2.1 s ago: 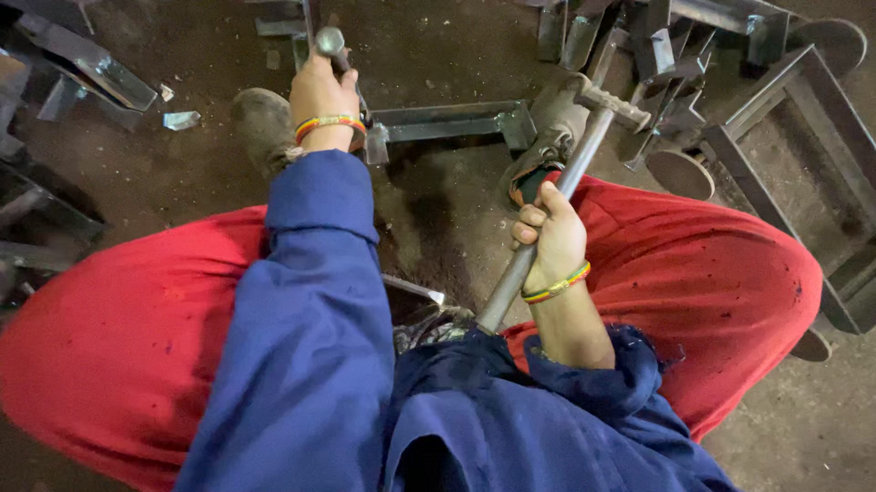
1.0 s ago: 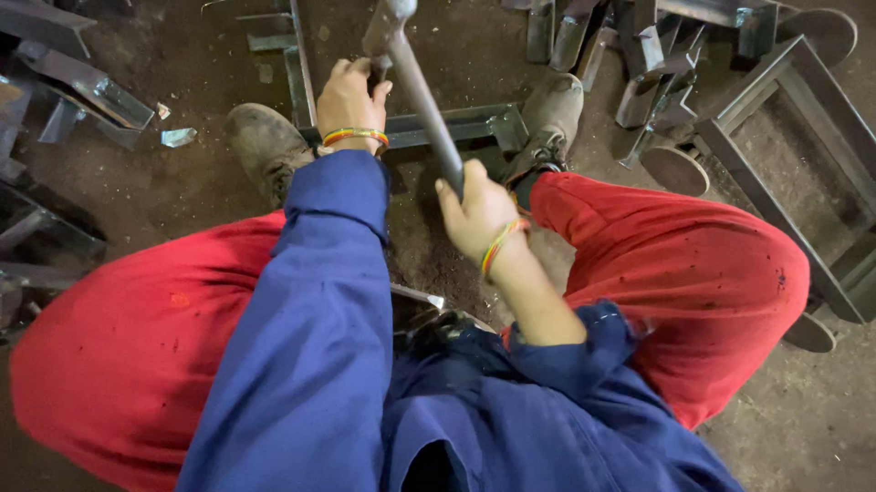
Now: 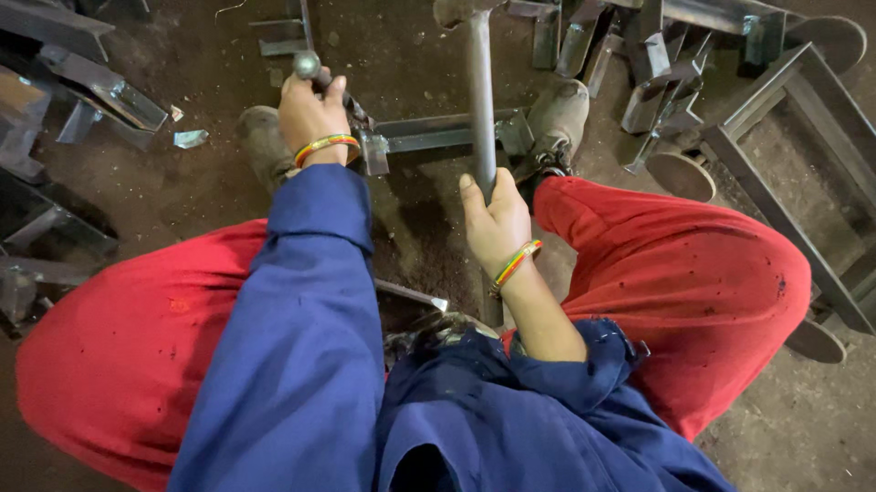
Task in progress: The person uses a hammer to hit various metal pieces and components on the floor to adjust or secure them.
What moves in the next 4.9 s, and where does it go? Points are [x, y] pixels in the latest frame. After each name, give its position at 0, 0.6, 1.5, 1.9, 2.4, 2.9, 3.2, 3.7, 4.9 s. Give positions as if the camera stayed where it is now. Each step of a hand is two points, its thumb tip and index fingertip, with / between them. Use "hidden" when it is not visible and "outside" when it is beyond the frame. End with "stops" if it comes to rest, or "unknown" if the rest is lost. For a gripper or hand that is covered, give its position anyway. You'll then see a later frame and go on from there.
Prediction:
steel hammer with pipe handle: [482, 120] [484, 121] [494, 111] [484, 113] [486, 116] [493, 120] [499, 121] [434, 193] [409, 208]
steel chisel with round head: [326, 85] [343, 87] [329, 85] [334, 95] [337, 97] [358, 130] [370, 129] hidden [378, 143]
left hand: [339, 81]/[322, 78] [362, 92]/[345, 82] [345, 85]/[329, 76] [352, 98]/[336, 87] [355, 100]/[339, 90] [372, 129]/[359, 120] [384, 129]/[369, 121] [383, 153]/[372, 136] [395, 141]/[384, 136]
right hand: [465, 178]/[480, 190] [466, 179]/[481, 189] [473, 173]/[490, 184] [467, 177]/[484, 185] [466, 175]/[483, 185] [470, 177]/[482, 188] [474, 177]/[487, 192] [459, 245]/[480, 237] [439, 253]/[455, 238]

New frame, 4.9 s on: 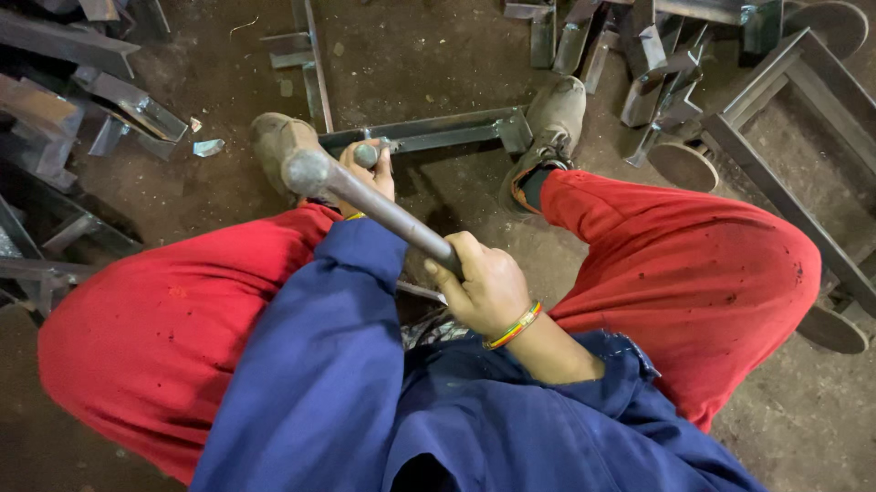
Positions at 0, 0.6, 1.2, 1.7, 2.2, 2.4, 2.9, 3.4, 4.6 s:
steel hammer with pipe handle: [397, 221] [431, 223] [383, 257] [409, 239] [429, 178] [531, 132] [528, 182] [465, 206] [423, 182]
steel chisel with round head: [370, 154] [383, 165] [392, 164] [402, 165] [411, 183] [400, 186] [304, 200] [289, 202] [328, 152]
left hand: [386, 151]/[374, 147] [393, 163]/[389, 154] [405, 159]/[398, 151] [415, 159]/[408, 151] [421, 181]/[409, 165] [417, 181]/[406, 176] [294, 191]/[294, 189] [274, 201]/[274, 198] [343, 150]/[328, 150]
right hand: [429, 265]/[444, 248] [463, 259]/[487, 253] [423, 289]/[444, 270] [453, 276]/[470, 256] [448, 248]/[466, 241] [501, 218]/[504, 229] [509, 222]/[507, 247] [460, 251]/[464, 271] [436, 248]/[459, 256]

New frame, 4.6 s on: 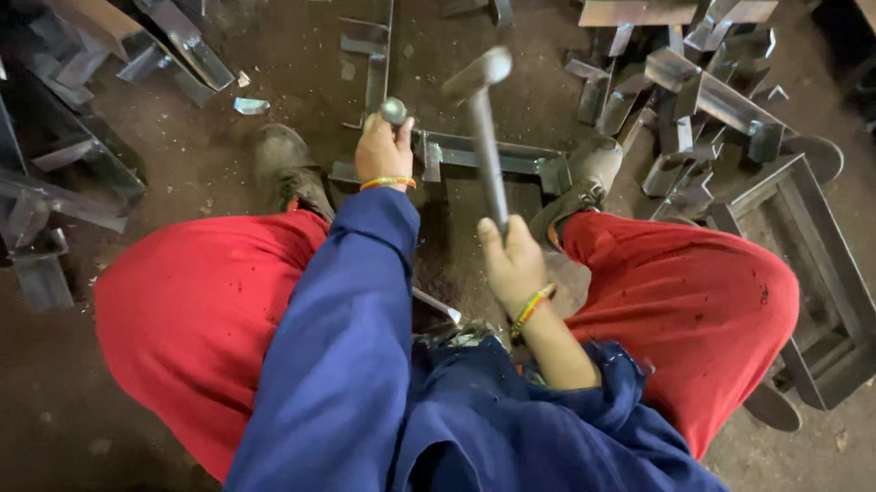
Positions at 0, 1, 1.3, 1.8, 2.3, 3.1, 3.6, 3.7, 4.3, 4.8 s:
steel hammer with pipe handle: [489, 161] [530, 159] [521, 159] [447, 172] [549, 157] [536, 155] [525, 152] [468, 150] [523, 150] [518, 163]
steel chisel with round head: [396, 118] [354, 128] [359, 127] [379, 130] [361, 130] [386, 124] [407, 105] [411, 106] [391, 120] [406, 121]
left hand: [410, 120]/[396, 116] [366, 124]/[359, 122] [371, 124]/[363, 118] [394, 129]/[385, 122] [374, 122]/[365, 120] [401, 121]/[393, 116] [419, 111]/[404, 98] [423, 111]/[408, 100] [405, 120]/[395, 111] [417, 124]/[404, 115]
right hand: [483, 223]/[497, 239] [509, 217]/[508, 236] [503, 220]/[503, 235] [457, 232]/[479, 231] [524, 216]/[522, 231] [513, 217]/[511, 231] [496, 219]/[518, 222] [471, 219]/[496, 222] [506, 216]/[514, 228] [495, 229]/[510, 234]

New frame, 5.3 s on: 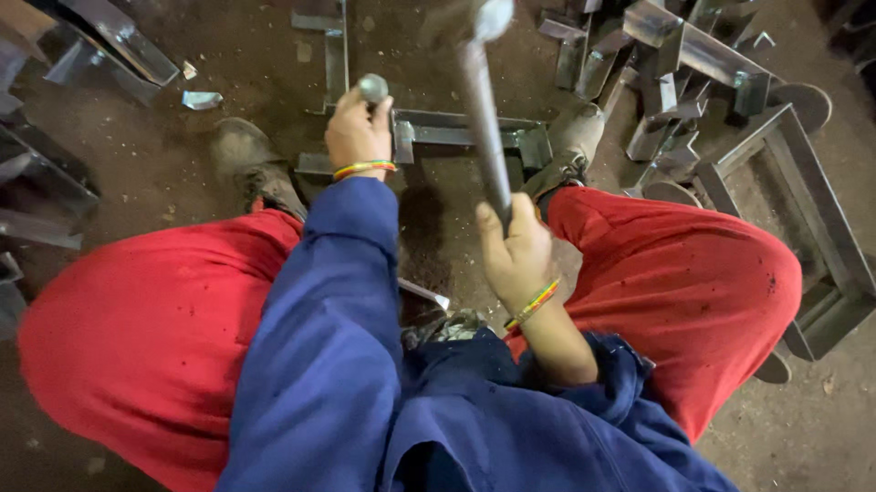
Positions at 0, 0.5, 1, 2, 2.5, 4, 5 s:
steel hammer with pipe handle: [486, 130] [532, 134] [483, 149] [513, 138] [433, 197] [399, 224] [492, 142]
steel chisel with round head: [374, 96] [347, 114] [363, 106] [366, 148] [372, 148] [353, 127] [355, 128]
left hand: [387, 99]/[373, 92] [362, 108]/[355, 104] [379, 108]/[367, 101] [382, 140]/[377, 134] [372, 159]/[365, 137] [367, 123]/[358, 118] [369, 124]/[363, 120]
right hand: [483, 207]/[499, 216] [507, 207]/[509, 223] [462, 210]/[483, 205] [494, 207]/[503, 222] [458, 246]/[479, 243] [436, 265]/[448, 249] [483, 212]/[490, 228]

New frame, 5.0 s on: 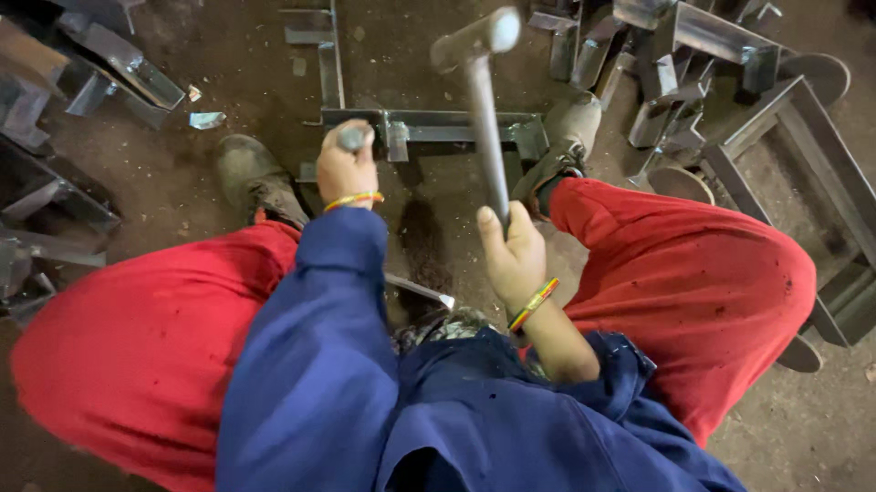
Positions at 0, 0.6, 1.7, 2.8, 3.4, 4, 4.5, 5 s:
steel hammer with pipe handle: [487, 139] [440, 186] [462, 164] outside outside [734, 144] [677, 161] [700, 173]
steel chisel with round head: [355, 138] [364, 163] [324, 159] hidden hidden [336, 195] [359, 240] [398, 256]
left hand: [368, 132]/[362, 129] [377, 158]/[369, 147] [331, 155]/[323, 150] unknown
right hand: [484, 211]/[493, 227] [457, 249]/[471, 242] [476, 230]/[487, 236] [861, 184]/[866, 194] [838, 160]/[853, 219] [742, 113]/[742, 131] [697, 102]/[711, 137] [718, 121]/[730, 158]

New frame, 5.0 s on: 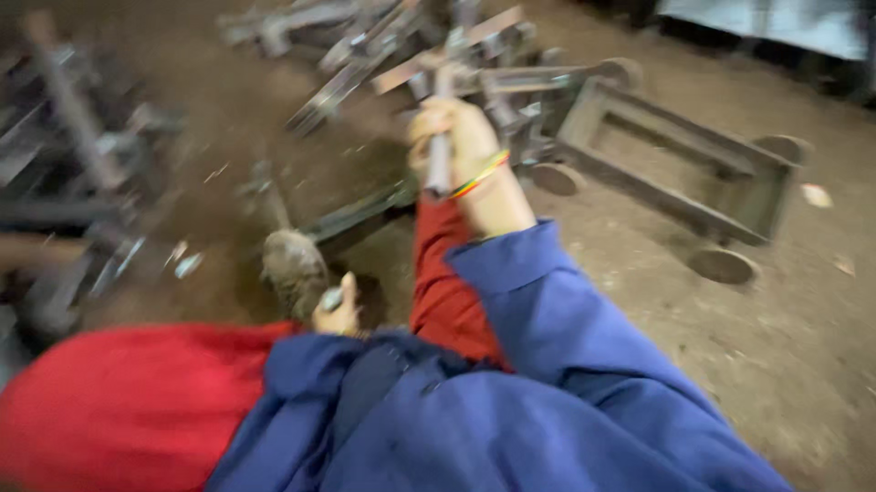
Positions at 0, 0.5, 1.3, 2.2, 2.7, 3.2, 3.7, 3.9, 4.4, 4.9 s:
steel hammer with pipe handle: [441, 130] [440, 134] [473, 171] [492, 195] [489, 179] [482, 172] [380, 155] [364, 169] [424, 138] [438, 149]
steel chisel with round head: [333, 299] [372, 269] [350, 248] [342, 211] [333, 184] [341, 174] [351, 170] [350, 175] [355, 186] [358, 196]
left hand: [348, 279]/[351, 292] [371, 222]/[372, 235] [361, 234]/[355, 243] [354, 210]/[342, 209] [343, 186]/[338, 177] [350, 179]/[348, 170] [357, 178]/[354, 169] [359, 182]/[353, 173] [358, 192]/[366, 185] [370, 198]/[371, 194]
right hand: [427, 100]/[447, 115] [429, 108]/[444, 124] [461, 161]/[477, 171] [484, 194]/[492, 198] [485, 186]/[486, 189] [475, 185]/[481, 190] [398, 196]/[413, 190] [388, 203]/[404, 201] [427, 180]/[435, 191] [439, 191]/[445, 203]

